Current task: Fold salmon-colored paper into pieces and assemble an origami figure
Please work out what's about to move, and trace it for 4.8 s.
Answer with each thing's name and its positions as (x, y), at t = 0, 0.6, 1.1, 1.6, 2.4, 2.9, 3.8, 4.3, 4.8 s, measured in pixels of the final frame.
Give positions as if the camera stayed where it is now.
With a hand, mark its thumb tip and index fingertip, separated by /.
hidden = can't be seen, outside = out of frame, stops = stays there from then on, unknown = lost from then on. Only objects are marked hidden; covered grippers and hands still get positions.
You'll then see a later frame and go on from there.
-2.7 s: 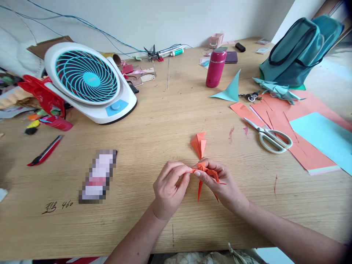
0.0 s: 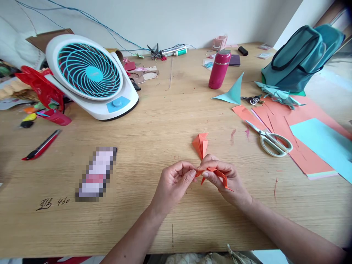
salmon origami figure with pointed legs: (211, 173) (208, 177) (206, 178) (210, 171) (208, 173) stops
left hand: (197, 171)/(199, 174) (200, 176)/(200, 180) (197, 177)/(199, 185) (199, 177)/(199, 180) (194, 169)/(192, 171) (194, 171)/(190, 172) (189, 169)/(189, 171) (192, 171)/(190, 171) (191, 172)/(194, 172)
right hand: (202, 173)/(197, 174) (199, 179)/(194, 175) (199, 181)/(195, 181) (199, 168)/(197, 170) (198, 171)/(198, 170) (194, 175)/(196, 172) (198, 169)/(200, 170) (196, 173)/(199, 173) (196, 174)/(199, 173)

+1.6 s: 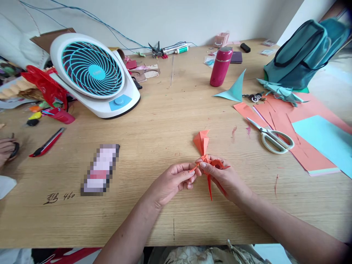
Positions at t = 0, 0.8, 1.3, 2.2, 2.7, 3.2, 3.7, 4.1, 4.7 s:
left hand: (199, 172)/(199, 176) (195, 165)/(192, 167) (194, 167)/(191, 168) (190, 165)/(190, 167) (192, 167)/(190, 166) (191, 167)/(195, 168) (190, 167)/(194, 168) (193, 168)/(196, 170) (194, 169)/(195, 172)
right hand: (200, 163)/(197, 166) (198, 167)/(198, 166) (195, 171)/(196, 168) (199, 165)/(200, 166) (196, 168)/(199, 169) (197, 170)/(199, 169) (197, 170)/(198, 169) (197, 171)/(198, 170) (201, 170)/(197, 169)

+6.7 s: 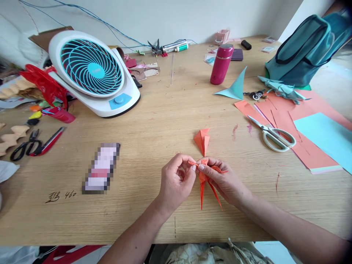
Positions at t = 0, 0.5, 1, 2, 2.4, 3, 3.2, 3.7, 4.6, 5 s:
salmon origami figure with pointed legs: (206, 172) (205, 178) (207, 172) (213, 172) (213, 171) stops
left hand: (193, 166)/(195, 168) (195, 164)/(196, 169) (193, 168)/(195, 170) (195, 173)/(203, 174) (198, 171)/(201, 174) (196, 167)/(199, 170) (197, 167)/(199, 169) (198, 168)/(202, 169) (201, 171)/(205, 172) (201, 170)/(204, 173)
right hand: (198, 169)/(198, 169) (200, 165)/(199, 172) (196, 172)/(199, 172) (202, 172)/(200, 171) (204, 170)/(201, 170) (202, 171)/(199, 168) (202, 169)/(200, 168) (201, 168)/(201, 169) (205, 160)/(206, 168) (205, 162)/(206, 170)

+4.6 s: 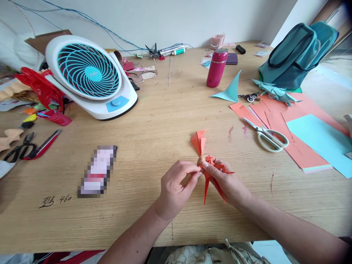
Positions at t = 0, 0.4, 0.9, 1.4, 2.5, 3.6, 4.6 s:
left hand: (197, 173)/(201, 173) (197, 172)/(200, 174) (198, 171)/(201, 175) (196, 171)/(197, 169) (193, 169)/(191, 165) (194, 169)/(196, 170) (194, 169)/(198, 172)

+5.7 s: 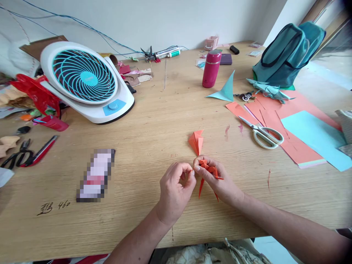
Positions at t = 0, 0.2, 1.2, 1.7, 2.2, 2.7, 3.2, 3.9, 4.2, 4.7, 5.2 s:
salmon origami figure with pointed legs: (206, 169) (208, 166) (201, 168) (200, 164) (198, 165) (183, 159) (195, 156) (193, 159) (193, 161) (191, 161) (189, 159)
left hand: (188, 171)/(191, 177) (194, 171)/(194, 170) (188, 167)/(188, 171) (195, 169)/(193, 166) (195, 168)/(191, 169) (178, 163)/(179, 171) (189, 168)/(192, 169) (188, 165)/(190, 167) (190, 167)/(192, 171) (190, 167)/(192, 170) (190, 164)/(189, 172)
right hand: (192, 168)/(197, 173) (196, 163)/(199, 168) (192, 168)/(190, 161) (194, 167)/(194, 153) (193, 170)/(194, 154) (192, 168)/(192, 166) (198, 160)/(194, 164) (196, 162)/(194, 166) (196, 164)/(195, 165) (195, 164)/(193, 166) (193, 165)/(195, 168)

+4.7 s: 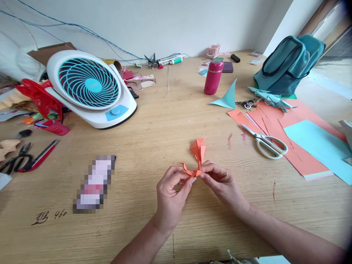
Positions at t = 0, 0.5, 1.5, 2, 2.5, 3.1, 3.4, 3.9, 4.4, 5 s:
salmon origami figure with pointed legs: (195, 172) (193, 169) (185, 167) (190, 170) (185, 169) (185, 171) (185, 171) (184, 171) (189, 176) (186, 172)
left hand: (194, 178)/(195, 181) (194, 175)/(192, 182) (188, 171)/(188, 173) (194, 174)/(196, 175) (191, 170)/(196, 169) (191, 170)/(195, 174) (192, 171)/(194, 179) (194, 171)/(196, 176) (199, 179)/(199, 184) (196, 178)/(193, 182)
right hand: (199, 175)/(197, 177) (197, 176)/(198, 178) (195, 179)/(195, 176) (197, 182)/(198, 181) (196, 188)/(195, 183) (203, 178)/(194, 178) (199, 181)/(195, 176) (200, 185)/(192, 185) (201, 175)/(201, 179) (201, 180)/(201, 182)

